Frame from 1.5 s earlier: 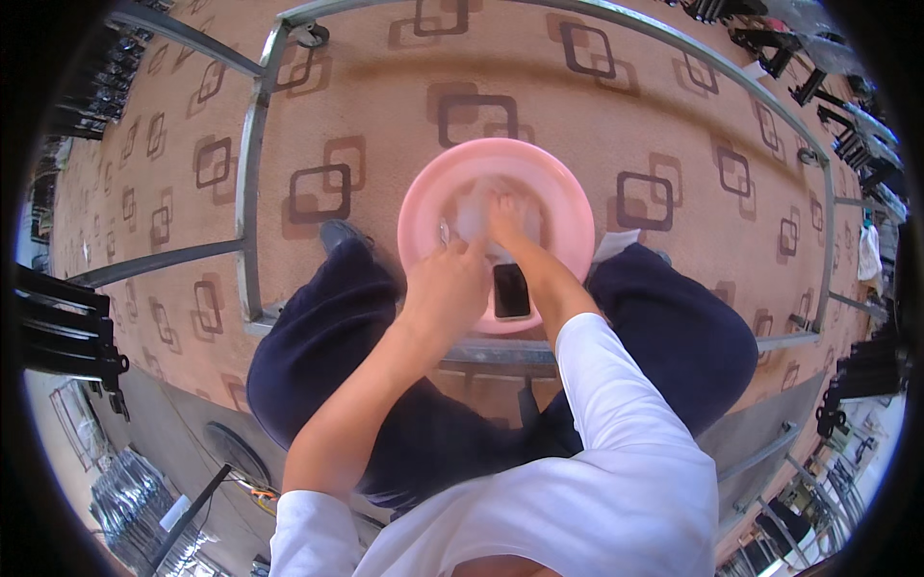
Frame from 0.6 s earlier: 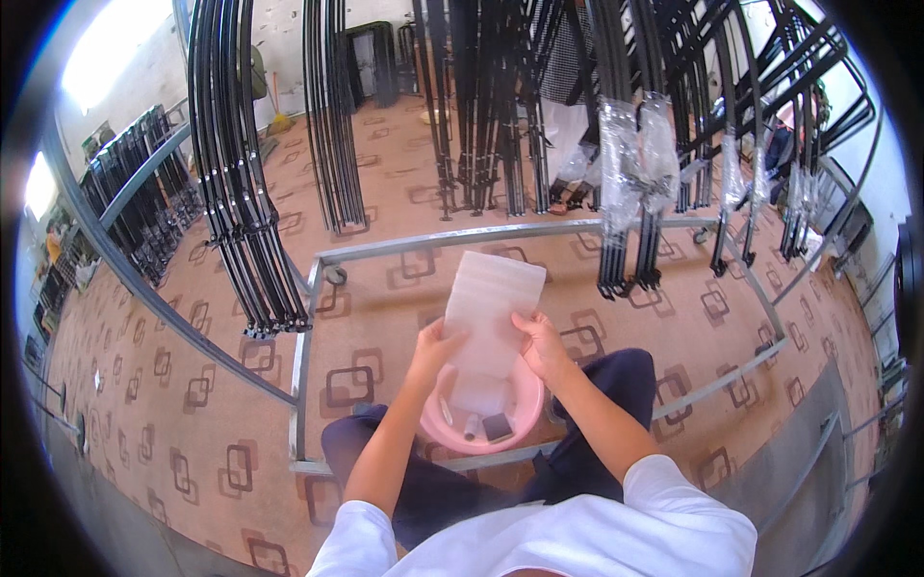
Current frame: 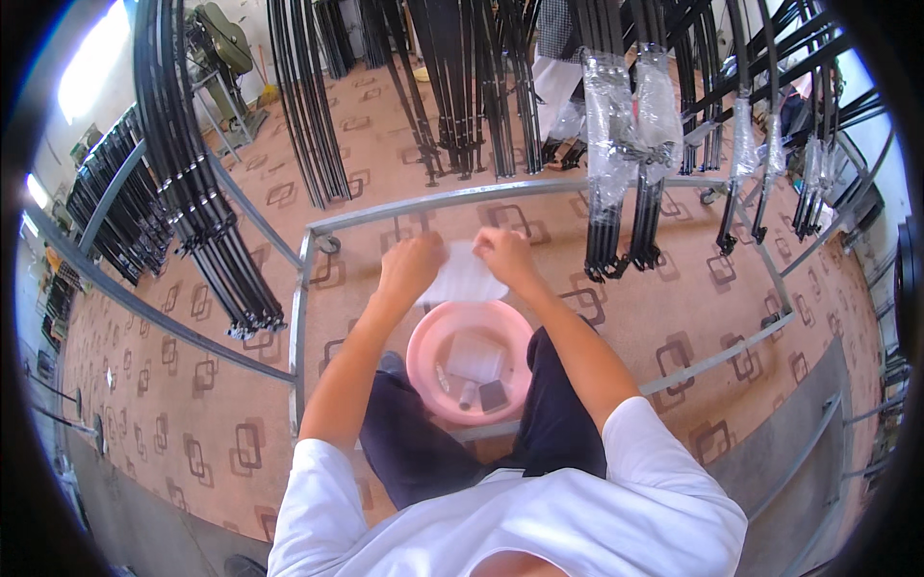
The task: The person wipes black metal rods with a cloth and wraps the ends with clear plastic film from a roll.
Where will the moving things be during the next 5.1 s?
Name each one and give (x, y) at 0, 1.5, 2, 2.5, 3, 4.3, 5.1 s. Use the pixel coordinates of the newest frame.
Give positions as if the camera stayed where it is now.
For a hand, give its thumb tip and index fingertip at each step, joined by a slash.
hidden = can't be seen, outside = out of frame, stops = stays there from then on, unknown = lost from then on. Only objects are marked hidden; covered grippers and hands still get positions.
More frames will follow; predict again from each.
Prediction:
white foam sheet: (462, 277) (482, 200) (489, 230) (482, 244) (469, 243) (510, 241) (502, 245)
bundle of black metal rods: (459, 87) (465, 82) (463, 98) (461, 117) (448, 123) (459, 14) (463, 74)
left hand: (440, 256)/(439, 240) (454, 140)/(458, 123) (460, 166)/(456, 157) (475, 180)/(483, 160) (470, 185)/(480, 162) (447, 211)/(453, 197) (433, 201)/(431, 202)
right hand: (476, 248)/(478, 248) (482, 169)/(472, 147) (485, 198)/(463, 170) (490, 215)/(479, 192) (492, 210)/(484, 204) (503, 181)/(503, 190) (489, 190)/(496, 194)

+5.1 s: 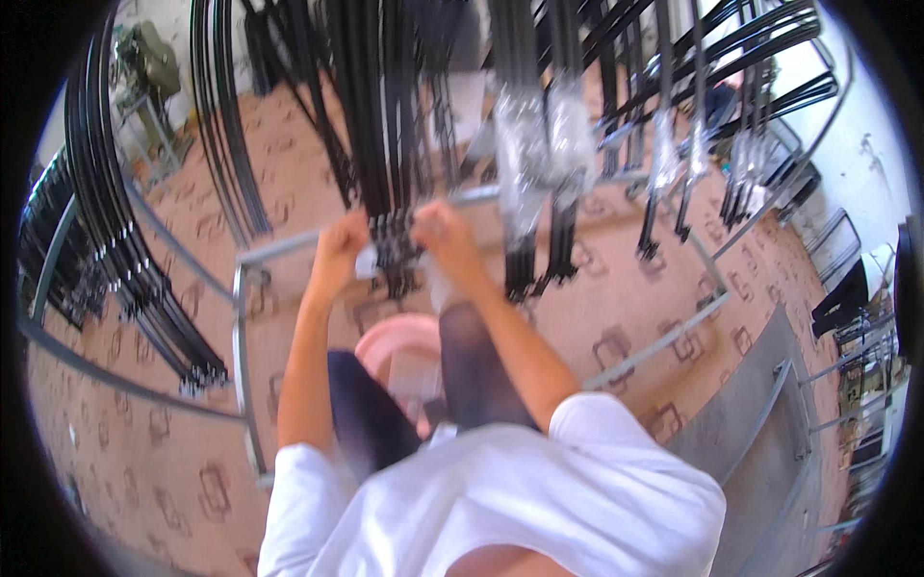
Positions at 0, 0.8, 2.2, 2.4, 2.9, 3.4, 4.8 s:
white foam sheet: (430, 277) (440, 281) (366, 244) hidden hidden hidden hidden
bundle of black metal rods: (381, 137) (348, 120) (377, 176) (382, 183) (389, 187) (394, 169) (410, 47)
left hand: (362, 237)/(360, 239) (406, 223)/(398, 212) (371, 251)/(381, 227) (375, 244)/(387, 229) (372, 238)/(376, 228) (379, 236)/(388, 233) (392, 205)/(381, 219)
right hand: (415, 225)/(422, 227) (415, 227)/(415, 220) (421, 209)/(421, 207) (426, 209)/(427, 206) (430, 209)/(429, 208) (417, 204)/(416, 192) (428, 215)/(421, 190)

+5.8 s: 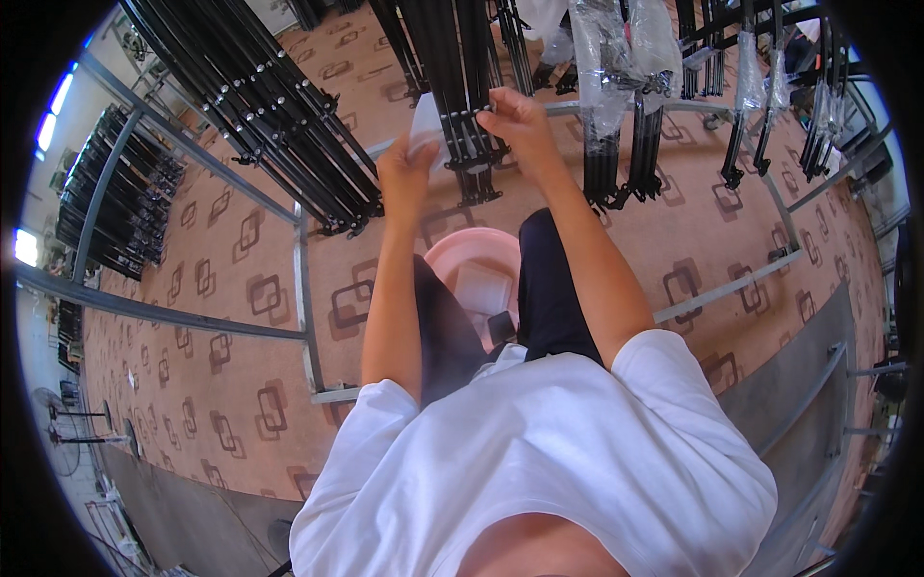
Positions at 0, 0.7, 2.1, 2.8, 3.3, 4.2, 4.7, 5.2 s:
white foam sheet: (426, 133) (436, 116) hidden hidden hidden (467, 138) (460, 142) (460, 149)
bundle of black metal rods: (456, 79) (466, 69) outside outside outside (456, 57) (453, 55) (470, 162)
left hand: (435, 146)/(429, 132) (448, 134)/(438, 122) (448, 149)/(433, 135) (459, 153)/(436, 119) (464, 150)/(456, 128) (473, 117)/(480, 100) (470, 123)/(473, 105) (474, 113)/(469, 108)
right hand: (478, 117)/(474, 101) (464, 133)/(467, 108) (451, 126)/(458, 102) (437, 129)/(445, 98) (436, 124)/(444, 98) (497, 124)/(501, 121) (486, 126)/(492, 123) (505, 141)/(505, 130)

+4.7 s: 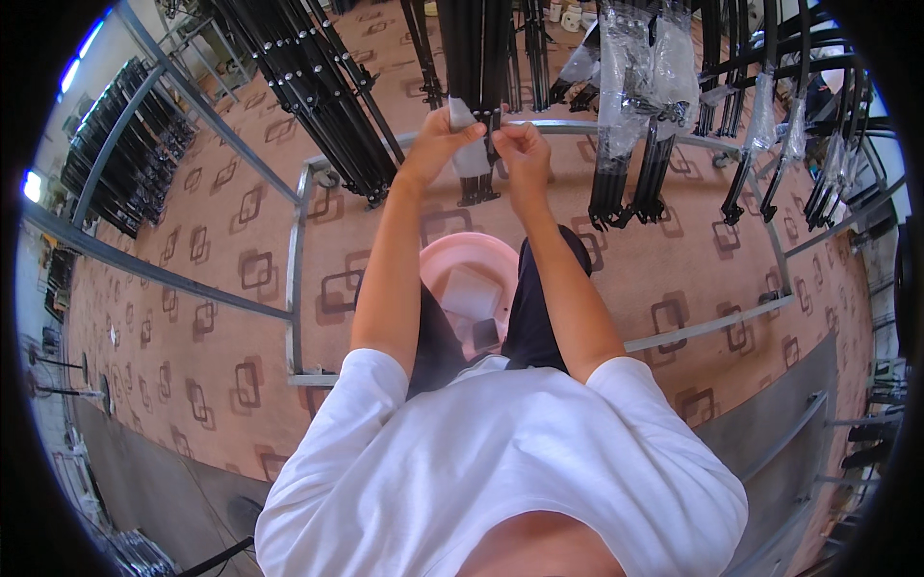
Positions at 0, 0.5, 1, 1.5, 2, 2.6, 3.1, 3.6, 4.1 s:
white foam sheet: (468, 147) (467, 155) (442, 149) (414, 144) (416, 160) (414, 154) (408, 152) (419, 142) (440, 161)
bundle of black metal rods: (474, 61) (475, 168) (455, 182) (360, 33) outside outside outside outside outside
roll of clear plastic film: (462, 330) (462, 330) (462, 330) (447, 329) (437, 270) (488, 146) (480, 142) (476, 151) (492, 157)
left hand: (481, 130)/(486, 113) (485, 121)/(481, 115) (469, 117)/(470, 108) (458, 148)/(444, 130) (440, 144)/(436, 124) (425, 142)/(423, 129) (421, 139)/(425, 128) (446, 140)/(425, 116) (427, 148)/(414, 128)
right hand: (496, 135)/(502, 133) (511, 152)/(513, 142) (479, 273)/(473, 272) (439, 321)/(437, 314) (425, 282)/(431, 263) (441, 144)/(454, 124) (433, 126)/(444, 114) (448, 131)/(449, 122) (474, 129)/(472, 121)

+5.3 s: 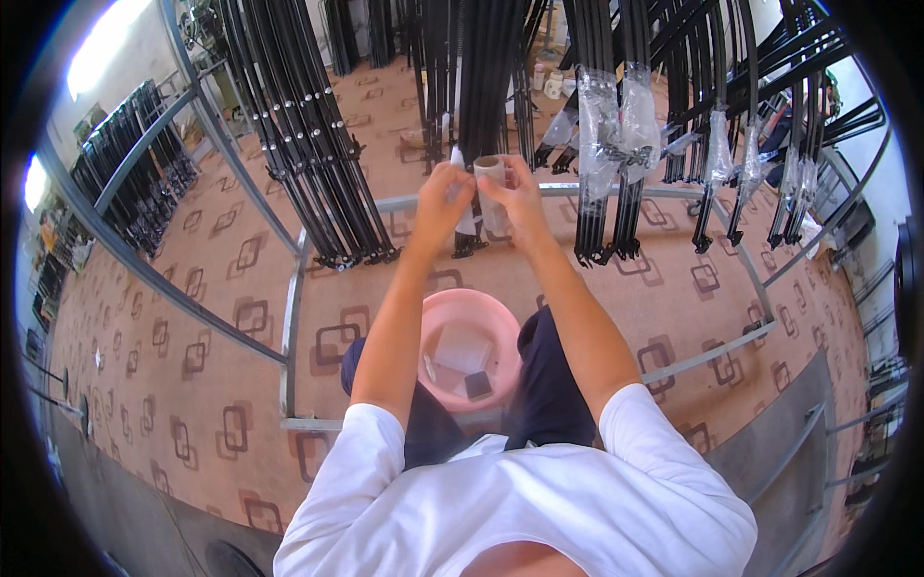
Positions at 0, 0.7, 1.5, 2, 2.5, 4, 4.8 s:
white foam sheet: (462, 195) (468, 191) (472, 158) (477, 163) (478, 162) (472, 180) (453, 188)
bundle of black metal rods: (485, 94) (493, 95) (507, 101) (510, 105) (512, 92) (501, 113) (461, 123)
roll of clear plastic film: (492, 192) (504, 201) (492, 206) (503, 205) (509, 200) (522, 183) (496, 206)
left hand: (471, 184)/(466, 180) (472, 181)/(470, 177) (488, 192)/(487, 188) (487, 196)/(487, 191) (494, 198)/(493, 188) (462, 173)/(466, 155) (465, 187)/(452, 165)
right hand: (481, 179)/(490, 162) (519, 174)/(501, 174) (512, 200)/(513, 179) (519, 202)/(511, 175) (520, 195)/(509, 161) (519, 171)/(518, 154) (479, 204)/(486, 186)

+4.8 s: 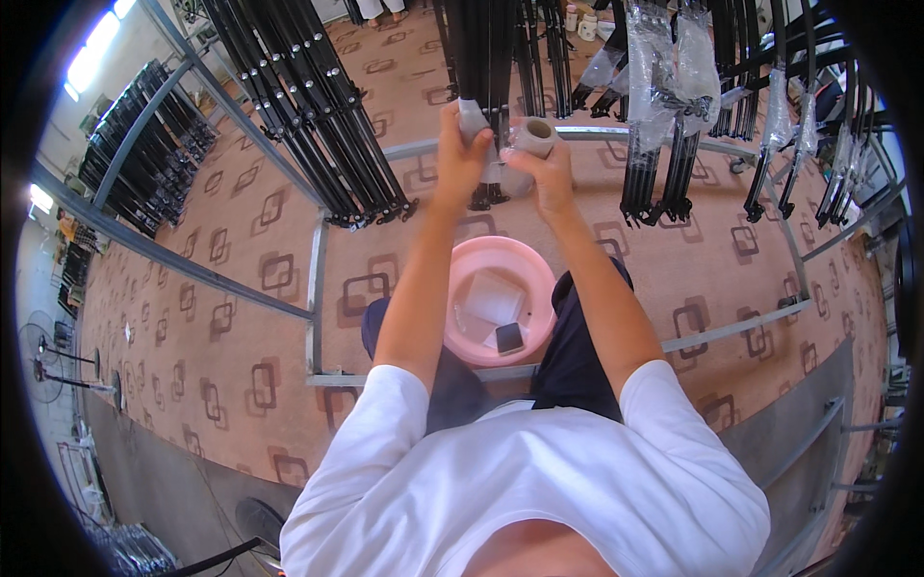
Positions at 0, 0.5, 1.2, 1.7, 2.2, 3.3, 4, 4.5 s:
white foam sheet: (478, 133) (482, 152) (476, 145) (476, 146) (480, 149) (479, 146) (493, 159) (506, 163)
bundle of black metal rods: (484, 61) (492, 59) (488, 58) (480, 55) (482, 51) (485, 51) (496, 62) (510, 61)
roll of clear plastic film: (527, 154) (508, 125) (516, 130) (520, 123) (526, 139) (516, 100) (459, 100) (466, 122)
left hand: (491, 132)/(475, 108) (484, 147)/(476, 136) (458, 130)/(462, 138) (447, 112)/(456, 114) (446, 111)/(473, 117) (446, 108)/(446, 107) (468, 112)/(471, 98) (481, 156)/(472, 119)
right hand: (508, 152)/(515, 131) (478, 126)/(501, 111) (491, 116)/(515, 107) (490, 108)/(519, 94) (525, 110)/(527, 105) (476, 91)/(464, 74) (477, 136)/(484, 103) (491, 129)/(498, 109)

